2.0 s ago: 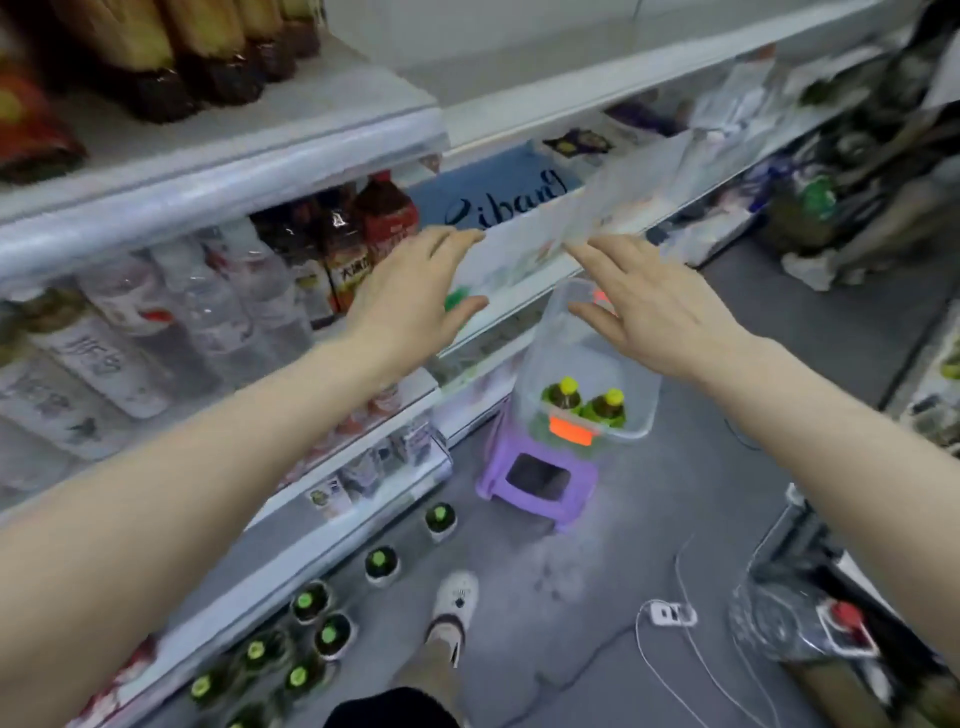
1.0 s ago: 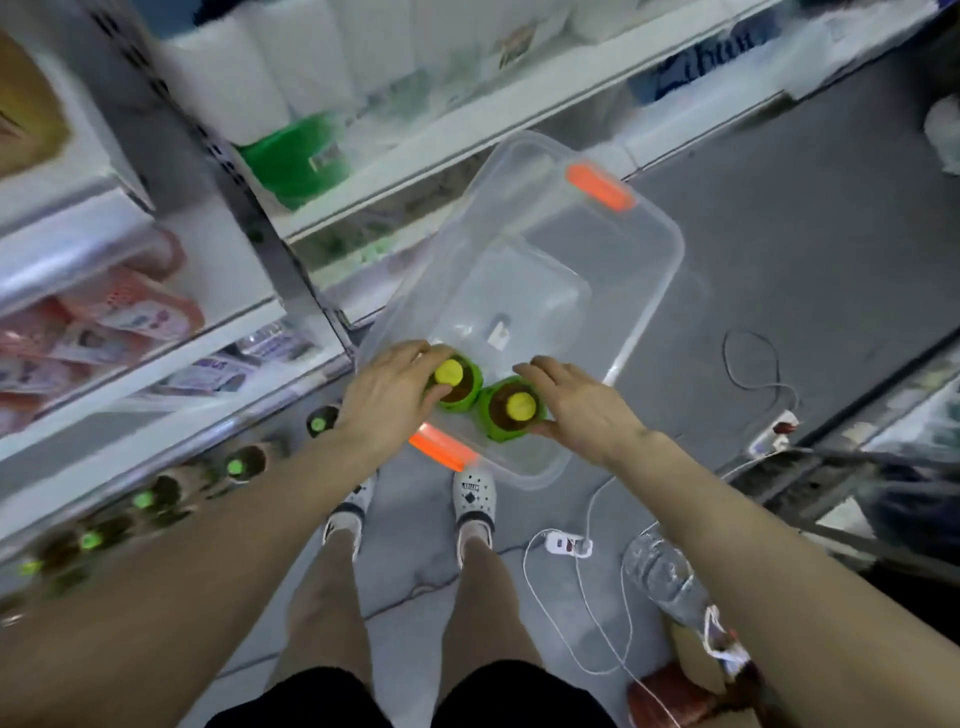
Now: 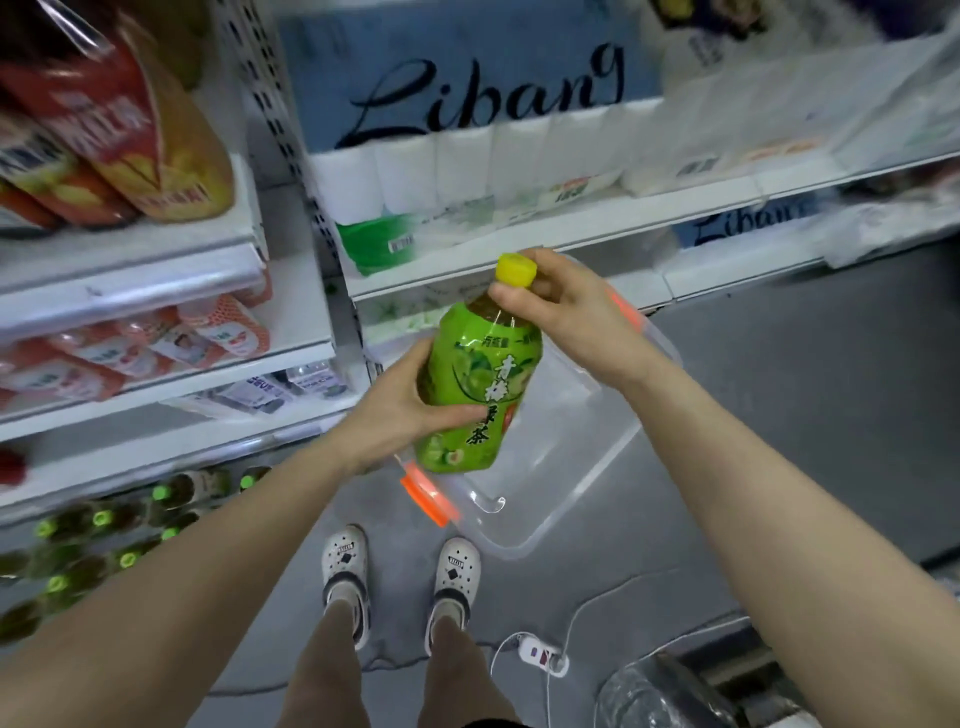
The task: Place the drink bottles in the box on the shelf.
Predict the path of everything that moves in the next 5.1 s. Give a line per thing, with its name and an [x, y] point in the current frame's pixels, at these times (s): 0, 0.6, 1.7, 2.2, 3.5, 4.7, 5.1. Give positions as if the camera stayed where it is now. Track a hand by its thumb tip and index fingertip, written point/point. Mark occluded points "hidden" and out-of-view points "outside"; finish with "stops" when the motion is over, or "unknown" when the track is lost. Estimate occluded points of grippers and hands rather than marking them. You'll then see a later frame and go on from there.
green plum tea bottle with yellow cap: [456, 432] [454, 426] [326, 473] hidden hidden hidden hidden
green plum tea bottle with yellow cap: [478, 372] [346, 449] outside hidden hidden hidden hidden
left hand: [487, 418]/[467, 348] [358, 474]/[336, 437] outside unknown
right hand: [494, 298]/[498, 284] [442, 434]/[463, 405] [255, 504]/[336, 406] unknown

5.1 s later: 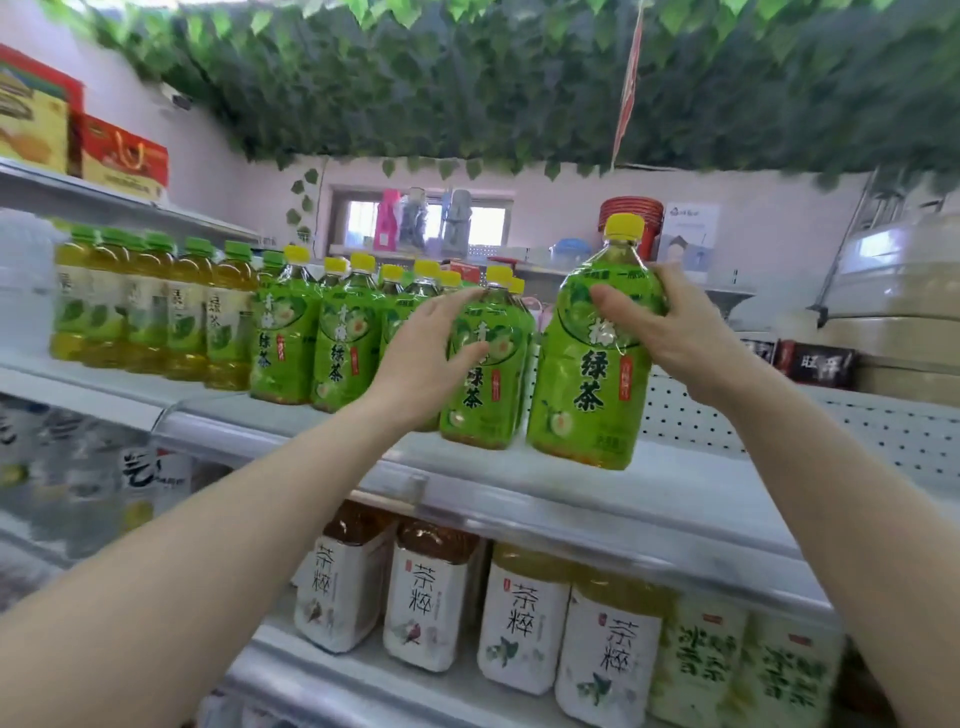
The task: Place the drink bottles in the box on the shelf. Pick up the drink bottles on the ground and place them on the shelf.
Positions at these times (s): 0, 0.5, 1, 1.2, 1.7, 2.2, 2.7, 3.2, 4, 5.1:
green plum tea bottle with yellow cap: [597, 353] [563, 383] [565, 378] [562, 379] [575, 373] stops
left hand: [491, 344]/[485, 285] [489, 400]/[494, 302] [497, 413]/[497, 308] [500, 413]/[497, 307] [492, 429]/[482, 339] outside/[425, 670] outside outside outside outside
right hand: [591, 289]/[604, 279] [529, 365]/[592, 275] [537, 411]/[559, 309] [538, 408]/[560, 311] [564, 424]/[576, 335] outside outside outside outside outside

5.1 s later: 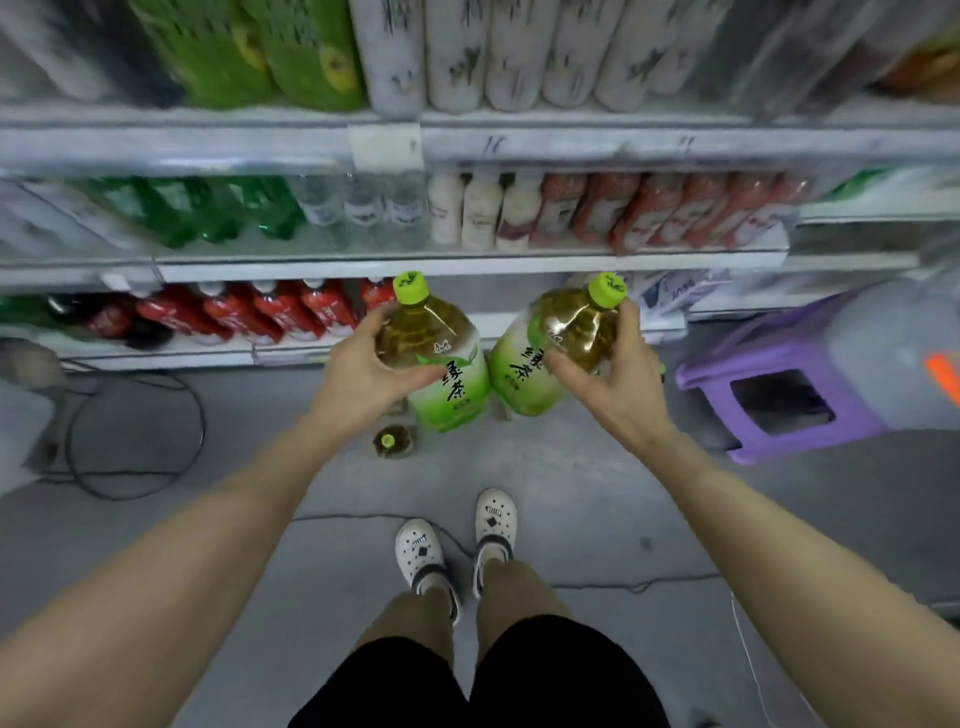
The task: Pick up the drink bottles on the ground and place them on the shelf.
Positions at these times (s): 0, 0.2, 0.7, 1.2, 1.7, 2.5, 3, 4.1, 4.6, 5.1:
green tea bottle with lime cap: [434, 357] [403, 290] hidden hidden hidden hidden hidden hidden hidden hidden
green tea bottle with lime cap: [552, 350] [571, 277] hidden hidden hidden hidden hidden hidden hidden hidden
left hand: [444, 373]/[408, 314] [421, 308]/[370, 214] unknown
right hand: [549, 355]/[592, 311] [563, 282]/[625, 190] unknown

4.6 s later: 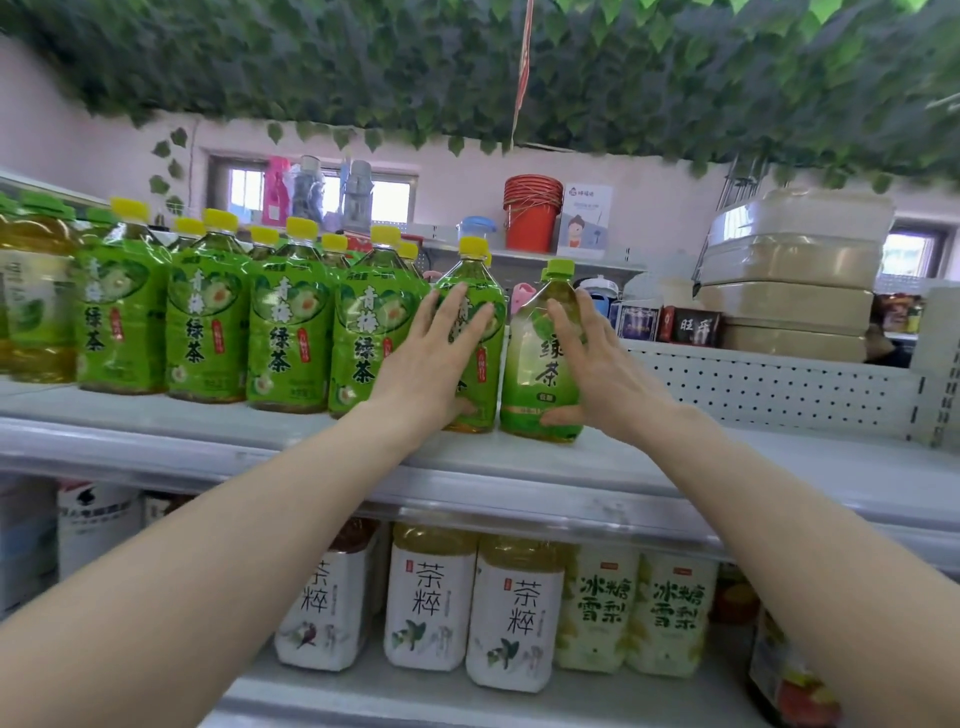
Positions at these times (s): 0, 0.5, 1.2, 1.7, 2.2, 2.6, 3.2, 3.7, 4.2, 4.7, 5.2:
left hand: [473, 403]/[485, 297] [388, 480]/[375, 403] outside outside outside outside outside outside outside outside outside
right hand: [539, 419]/[555, 299] [555, 469]/[577, 384] outside outside outside outside outside outside outside outside outside

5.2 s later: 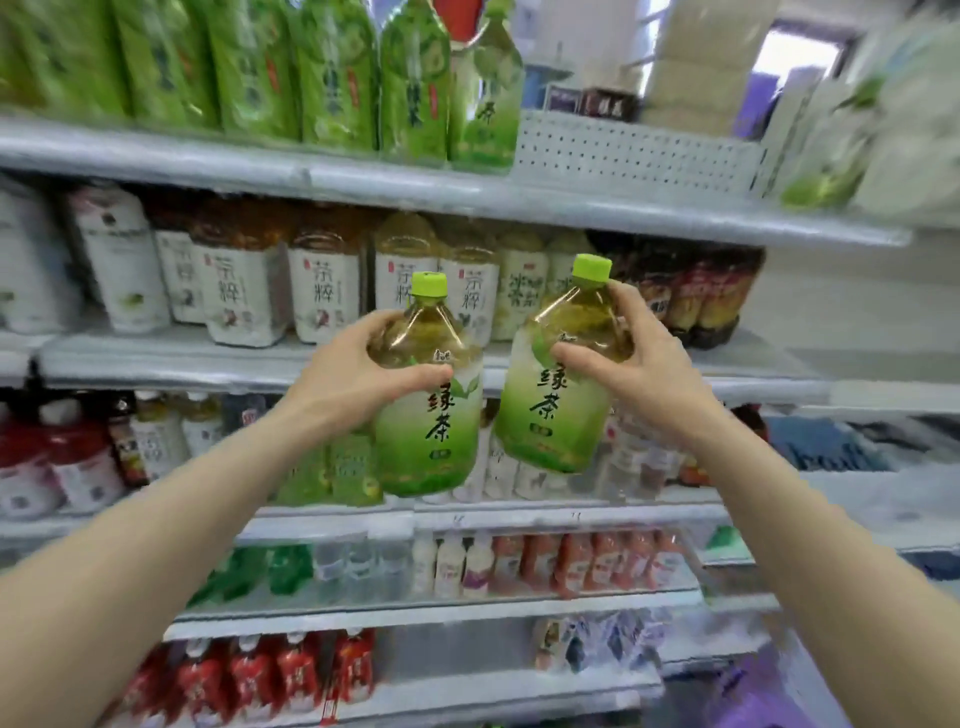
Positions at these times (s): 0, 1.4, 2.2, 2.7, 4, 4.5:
green tea bottle with lime cap: [427, 393] [509, 72] [545, 78] [588, 105] [564, 107] [571, 98]
green tea bottle with lime cap: [562, 372] [578, 109] [600, 95] [600, 95] hidden hidden
left hand: [459, 375]/[421, 315] outside [601, 8]/outside [508, 121]/[510, 54] [512, 144]/[521, 50] [512, 122]/[496, 59]
right hand: [556, 350]/[584, 286] [569, 129]/[609, 35] [555, 68]/[558, 26] [585, 91]/[612, 49] [544, 152]/[575, 49] [566, 131]/[578, 66]

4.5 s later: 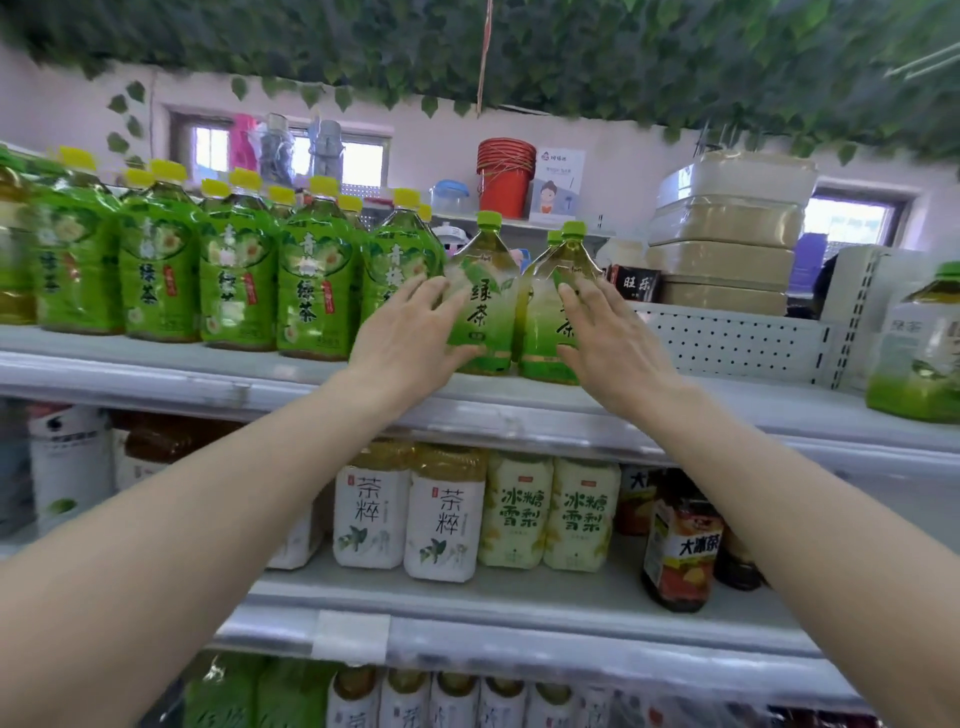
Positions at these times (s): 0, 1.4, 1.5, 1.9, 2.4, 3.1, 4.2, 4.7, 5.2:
green tea bottle with lime cap: hidden outside outside outside outside outside outside outside [450, 470]
green tea bottle with lime cap: hidden outside outside outside outside outside outside outside [686, 424]
left hand: [482, 342]/[467, 277] outside outside outside outside outside outside outside/[309, 686] [473, 450]/[440, 356]
right hand: [557, 343]/[568, 278] outside outside outside outside outside outside outside/[544, 719] [684, 381]/[725, 300]

